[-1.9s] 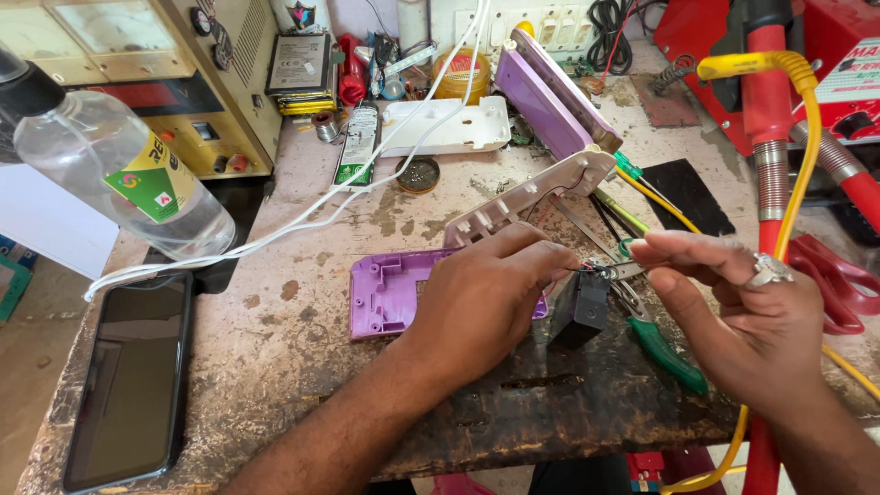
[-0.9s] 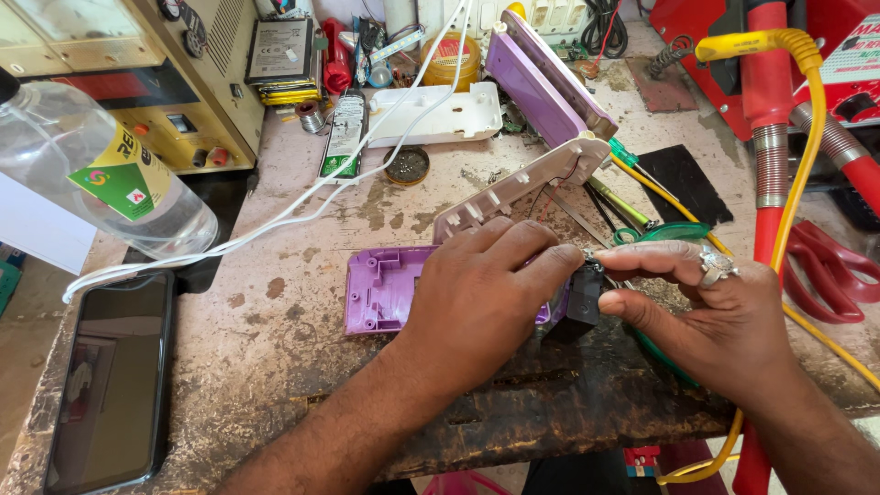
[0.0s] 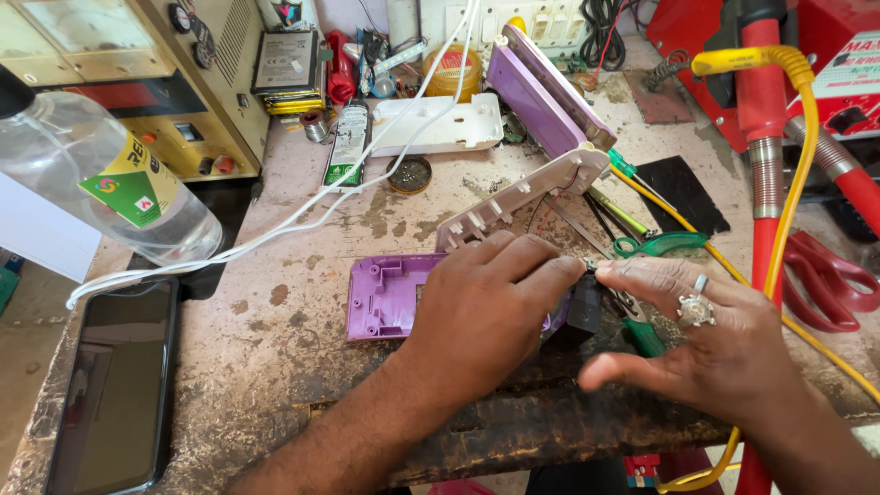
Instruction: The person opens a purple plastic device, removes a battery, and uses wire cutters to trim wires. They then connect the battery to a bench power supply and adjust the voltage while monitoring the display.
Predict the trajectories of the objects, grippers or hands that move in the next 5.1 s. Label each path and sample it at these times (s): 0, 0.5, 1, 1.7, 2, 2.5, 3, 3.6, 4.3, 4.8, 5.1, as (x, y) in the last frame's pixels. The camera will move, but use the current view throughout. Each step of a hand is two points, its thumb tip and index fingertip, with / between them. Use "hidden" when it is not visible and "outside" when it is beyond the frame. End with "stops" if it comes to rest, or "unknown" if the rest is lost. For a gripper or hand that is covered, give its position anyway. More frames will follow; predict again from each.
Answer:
left hand: (544, 302)/(576, 263) (502, 276)/(512, 256) (526, 371)/(502, 317) (522, 344)/(502, 328) (522, 346)/(503, 332) (507, 354)/(498, 330) (515, 349)/(499, 333) (509, 353)/(493, 334) (500, 353)/(494, 337) (515, 351)/(496, 340) (505, 359)/(496, 334)
right hand: (591, 376)/(609, 271) (580, 349)/(609, 266) stops

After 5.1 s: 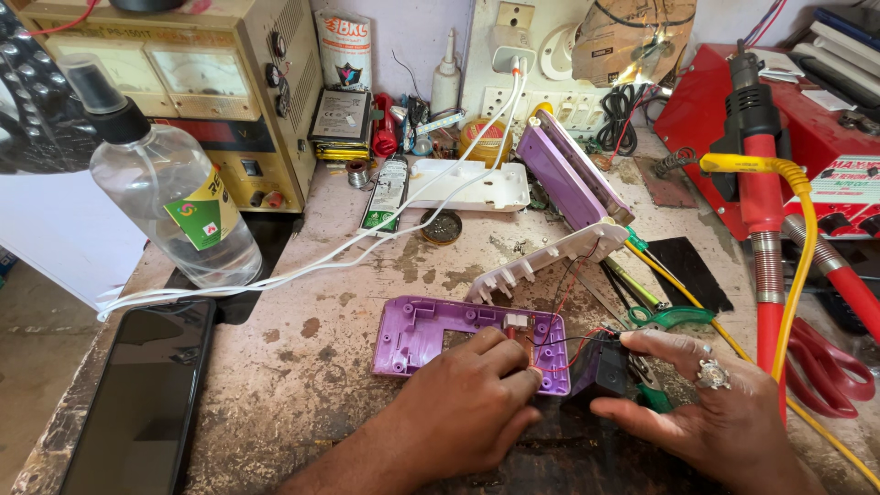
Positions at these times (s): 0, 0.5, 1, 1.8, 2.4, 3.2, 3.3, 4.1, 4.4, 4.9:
white plastic LED panel: (547, 260) (547, 260) (547, 260) (547, 260) (582, 247) (564, 273) (566, 276) (555, 278) (562, 276) (576, 280)
purple and white lamp housing: (572, 173) (572, 173) (572, 173) (572, 173) (572, 173) (573, 181) (578, 183) (580, 191) stops
round yellow container with red label: (485, 142) (485, 142) (485, 142) (485, 142) (485, 142) (485, 142) (485, 142) (472, 134) (485, 112) (551, 112)
left hand: (529, 418)/(521, 392) (538, 417)/(522, 394) (523, 413)/(520, 395) (546, 422)/(519, 394) (569, 276)/(569, 248) (512, 303)/(518, 262) (516, 307)/(522, 262) (543, 311)/(514, 247) (543, 309)/(512, 243) (542, 305)/(510, 240)
right hand: (603, 410)/(636, 341) (605, 409)/(639, 339) (602, 409)/(638, 334) (604, 407)/(639, 336) (607, 411)/(622, 313) (588, 206)/(591, 147) (593, 207)/(604, 150) (457, 157)/(495, 141) (470, 137)/(502, 132) (534, 126)/(568, 103)

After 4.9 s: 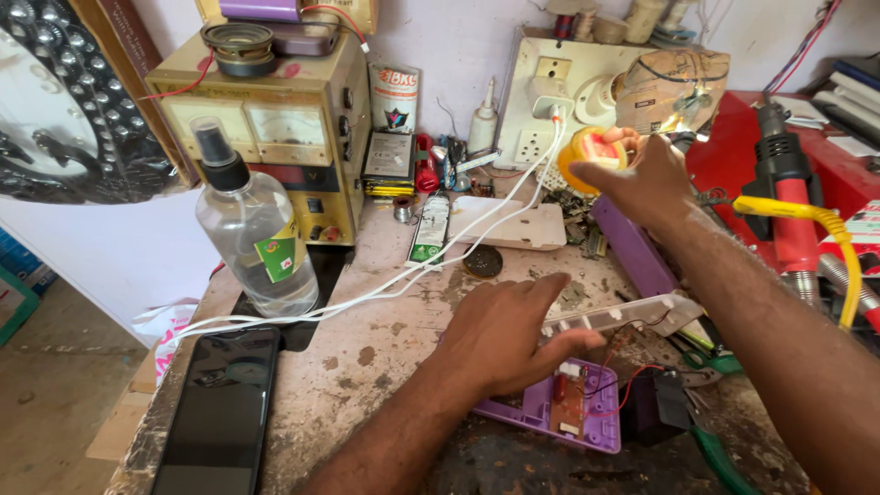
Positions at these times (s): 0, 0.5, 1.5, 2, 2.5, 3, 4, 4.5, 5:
white plastic LED panel: (619, 316) (614, 318) (605, 312) (594, 302) (599, 304) (599, 305) (599, 306) (595, 305) (591, 311)
round yellow container with red label: (593, 159) (628, 214) (758, 308) (700, 245) (692, 256) (698, 251) (714, 238) stops
left hand: (600, 344)/(560, 279) (591, 342)/(553, 279) (570, 332)/(555, 313) (551, 310)/(530, 311) (557, 311)/(536, 310) (573, 320)/(548, 309) (580, 321)/(543, 309) (576, 324)/(543, 311) (578, 328)/(546, 318)
right hand: (575, 171)/(606, 150) (613, 251)/(640, 196) (724, 319)/(780, 288) (669, 260)/(723, 233) (690, 243)/(711, 242) (551, 173)/(560, 163) (537, 163)/(554, 159) (539, 178)/(547, 171) (539, 171)/(538, 171)

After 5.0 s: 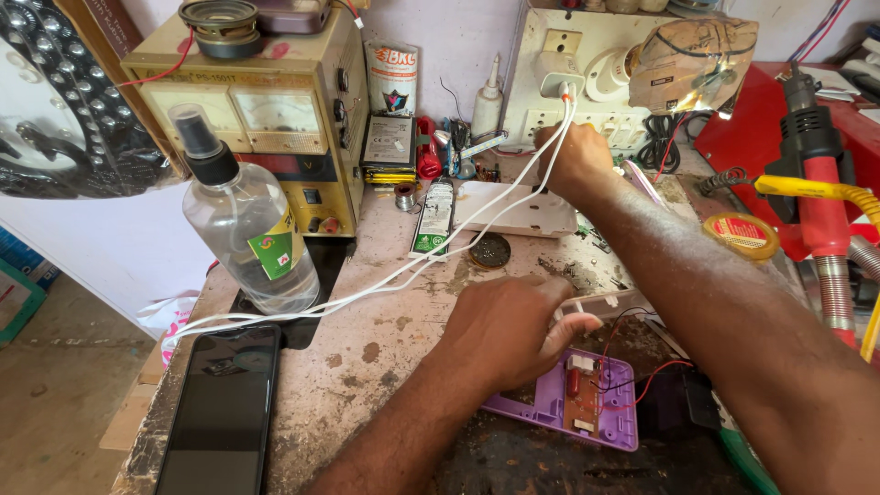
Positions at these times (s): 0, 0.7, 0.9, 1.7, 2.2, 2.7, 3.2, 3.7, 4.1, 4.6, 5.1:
white plastic LED panel: (606, 304) (609, 305) (611, 305) (613, 303) (612, 303) (613, 301) (612, 301) (611, 302) (629, 305) (613, 309) (613, 309)
left hand: (596, 326)/(561, 314) (598, 330)/(560, 316) (599, 328)/(560, 316) (597, 329)/(560, 313) (599, 332)/(558, 315) (598, 329)/(558, 314) (598, 329)/(555, 313) (599, 329)/(557, 313) (591, 331)/(555, 310) (468, 216)/(455, 207) (305, 244)/(221, 237)
right hand: (549, 158)/(549, 157) (521, 165)/(532, 160) (528, 168)/(540, 160) (542, 142)/(546, 138) (549, 132)/(549, 131) (569, 135)/(569, 123) (556, 137)/(560, 136) (533, 133)/(548, 146) (555, 160)/(552, 150) (634, 399)/(602, 366) outside

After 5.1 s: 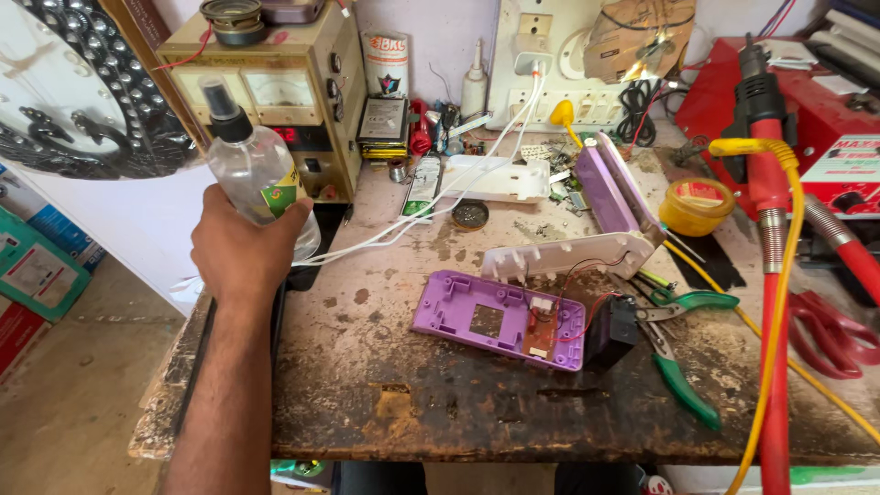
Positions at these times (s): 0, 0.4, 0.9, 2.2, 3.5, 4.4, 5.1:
clear spray bottle: (261, 179) (383, 120) (369, 124) (370, 132) stops
red and black test leads: hidden (244, 219) (244, 219) (226, 216) (360, 251) (366, 360) (520, 328)
left hand: (307, 204)/(239, 198) (411, 165)/(357, 129) (404, 164)/(339, 155) (222, 222)/(216, 213) (264, 123)/(289, 115) (482, 378)/(492, 314) (503, 364)/(509, 321)
right hand: outside/(494, 477) outside outside (522, 457)/(527, 432) (477, 429)/(446, 419) (573, 447)/(549, 415) (525, 369)/(526, 354)

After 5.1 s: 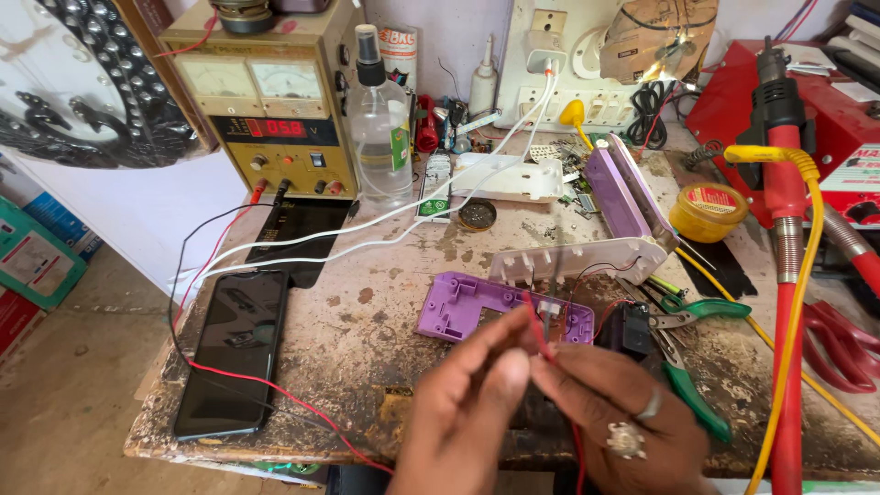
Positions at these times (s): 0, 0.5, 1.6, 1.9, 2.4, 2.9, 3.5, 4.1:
red and black test leads: (536, 337) (555, 324) (530, 321) (533, 323) (535, 326) (527, 347) (484, 380) (479, 380)
left hand: (515, 372)/(520, 328) (537, 346)/(545, 328) (530, 343)/(532, 302) (529, 341)/(535, 319) (531, 345)/(536, 325) (528, 356)/(514, 332) (282, 208)/(260, 185) (288, 206)/(273, 194)
right hand: (537, 377)/(540, 362) (576, 320)/(582, 288) (549, 336)/(552, 306) (556, 338)/(557, 312) (553, 339)/(553, 314) (544, 356)/(536, 341) (495, 368)/(494, 364) (491, 371)/(492, 366)

